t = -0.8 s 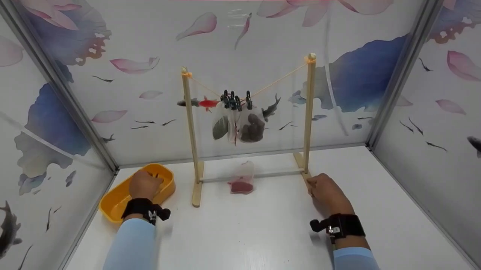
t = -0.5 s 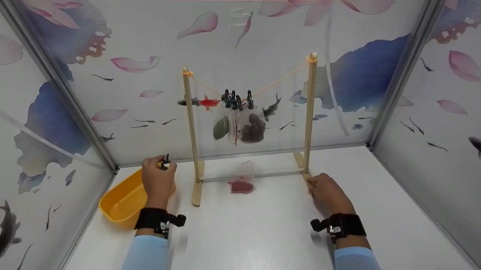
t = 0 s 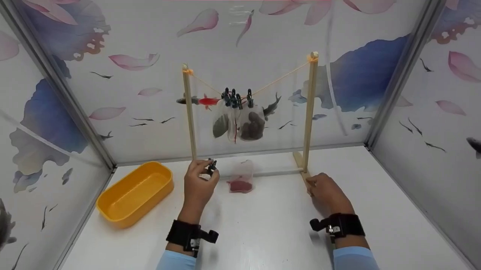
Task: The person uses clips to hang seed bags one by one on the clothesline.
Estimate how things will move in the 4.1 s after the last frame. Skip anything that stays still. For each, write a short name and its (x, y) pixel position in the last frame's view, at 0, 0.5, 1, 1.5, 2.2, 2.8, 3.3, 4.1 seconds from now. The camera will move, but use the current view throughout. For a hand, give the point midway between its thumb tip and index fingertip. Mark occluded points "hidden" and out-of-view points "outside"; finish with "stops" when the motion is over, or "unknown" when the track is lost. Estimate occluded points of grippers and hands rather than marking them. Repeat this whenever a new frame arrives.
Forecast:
dark green clip: (211, 168) (227, 175) (247, 181) (250, 181) (260, 177) (263, 174) (264, 172) (228, 83)
translucent bag of red seeds: (240, 178) (240, 178) (240, 178) (240, 178) (244, 179) (240, 177) (214, 162) (206, 111)
left hand: (220, 166) (237, 176) (255, 185) (255, 183) (240, 171) (239, 171) (211, 153) (209, 98)
right hand: (311, 184) (295, 168) (253, 177) (258, 179) (269, 174) (273, 172) (274, 167) (238, 80)

